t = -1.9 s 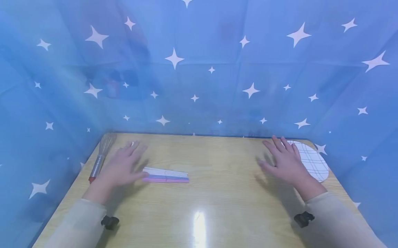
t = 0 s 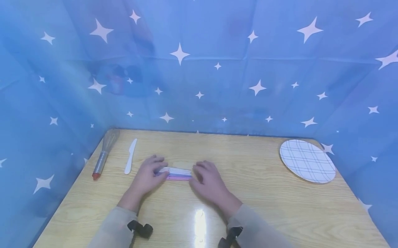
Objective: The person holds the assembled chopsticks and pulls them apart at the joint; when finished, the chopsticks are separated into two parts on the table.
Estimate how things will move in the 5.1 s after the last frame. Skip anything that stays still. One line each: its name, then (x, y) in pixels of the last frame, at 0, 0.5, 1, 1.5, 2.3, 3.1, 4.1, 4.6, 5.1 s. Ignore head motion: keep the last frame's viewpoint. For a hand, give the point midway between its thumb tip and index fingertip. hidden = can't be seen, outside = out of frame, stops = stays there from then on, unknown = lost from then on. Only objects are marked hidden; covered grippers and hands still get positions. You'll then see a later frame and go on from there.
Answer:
white chopstick handle half: (163, 167) (163, 168) (162, 167) (162, 164) (162, 164) (163, 165) (179, 167) (198, 167) (212, 167)
white chopstick tip half: (180, 169) (180, 169) (180, 170) (183, 165) (183, 165) (186, 165) (202, 167) (219, 168) (234, 167)
left hand: (172, 168) (172, 169) (172, 169) (170, 165) (169, 165) (169, 165) (184, 168) (200, 168) (214, 168)
right hand: (195, 174) (192, 172) (192, 171) (196, 168) (195, 167) (199, 167) (215, 169) (231, 169) (244, 169)

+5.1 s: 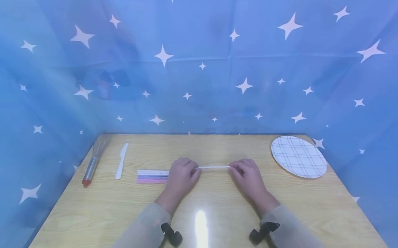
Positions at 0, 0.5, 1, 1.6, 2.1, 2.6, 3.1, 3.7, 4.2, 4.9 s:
white chopstick handle half: (201, 167) (204, 167) (209, 165) (210, 165) (209, 165) stops
white chopstick tip half: (225, 167) (226, 166) (231, 165) (232, 166) (233, 165) stops
left hand: (204, 168) (206, 167) (211, 165) (212, 165) (211, 165) (210, 164) (209, 164) (210, 160) (207, 157) (199, 167)
right hand: (235, 168) (236, 168) (241, 166) (242, 167) (244, 166) (246, 166) (246, 165) (247, 162) (245, 162) (218, 166)

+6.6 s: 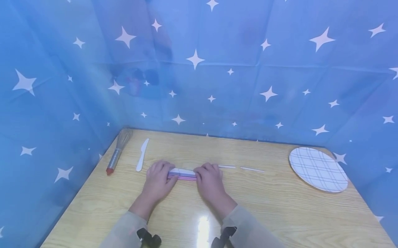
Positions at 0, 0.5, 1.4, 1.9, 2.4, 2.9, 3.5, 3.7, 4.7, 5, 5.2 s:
white chopstick handle half: (173, 169) (173, 169) (170, 168) (173, 169) (177, 171) (195, 170) (220, 171) (224, 171) (234, 170) stops
white chopstick tip half: (190, 172) (190, 172) (192, 170) (195, 170) (200, 172) (217, 172) (241, 174) (246, 175) (254, 174) stops
left hand: (181, 171) (181, 173) (176, 167) (178, 171) (183, 172) (198, 170) (223, 172) (227, 171) (237, 171) stops
right hand: (200, 173) (200, 174) (204, 171) (205, 171) (210, 173) (225, 173) (251, 177) (257, 177) (262, 176) stops

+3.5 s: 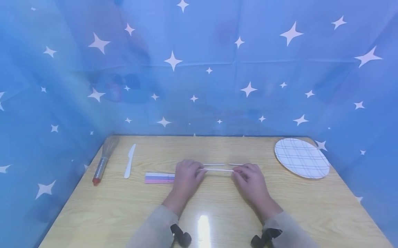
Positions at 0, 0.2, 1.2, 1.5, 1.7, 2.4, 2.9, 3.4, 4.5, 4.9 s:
white chopstick handle half: (206, 169) (210, 169) (220, 168) (220, 167) (220, 168) (216, 166) (216, 166) (217, 166) (212, 165) (212, 165)
white chopstick tip half: (228, 170) (233, 171) (241, 169) (241, 169) (242, 169) (242, 168) (240, 167) (241, 166) stops
left hand: (210, 170) (214, 169) (224, 168) (224, 168) (224, 168) (220, 167) (219, 167) (220, 166) (222, 168) (221, 172)
right hand: (238, 172) (244, 172) (249, 171) (249, 171) (249, 171) (252, 169) (250, 168) (250, 168) (250, 164) (252, 164)

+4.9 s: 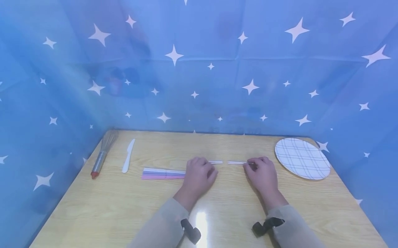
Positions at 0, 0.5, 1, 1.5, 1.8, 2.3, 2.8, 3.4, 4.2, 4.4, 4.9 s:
white chopstick handle half: (154, 170) (154, 170) (154, 170) (154, 170) (154, 170) (154, 169) (152, 167) (152, 167) (158, 168) (160, 167) (170, 168)
white chopstick tip half: (176, 172) (176, 172) (176, 172) (176, 172) (176, 172) (176, 171) (176, 171) (177, 169) (182, 168) (184, 169) (193, 169)
left hand: (220, 171) (210, 176) (178, 173) (159, 166) (161, 166) (161, 167) (161, 167) (161, 167) (165, 168) (166, 168) (173, 168)
right hand: (252, 164) (240, 163) (209, 168) (186, 172) (185, 172) (186, 173) (187, 173) (189, 170) (192, 170) (194, 170) (203, 171)

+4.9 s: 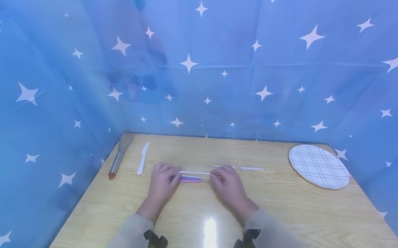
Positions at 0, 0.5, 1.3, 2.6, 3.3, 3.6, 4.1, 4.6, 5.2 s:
white chopstick handle half: (183, 172) (200, 172) (222, 170) stops
white chopstick tip half: (205, 173) (221, 173) (244, 172) (252, 169) stops
left hand: (186, 172) (201, 171) (223, 170) (227, 168) (226, 171) (226, 171) (226, 168) (226, 168) (225, 165)
right hand: (215, 175) (232, 175) (256, 174) (263, 171) stops

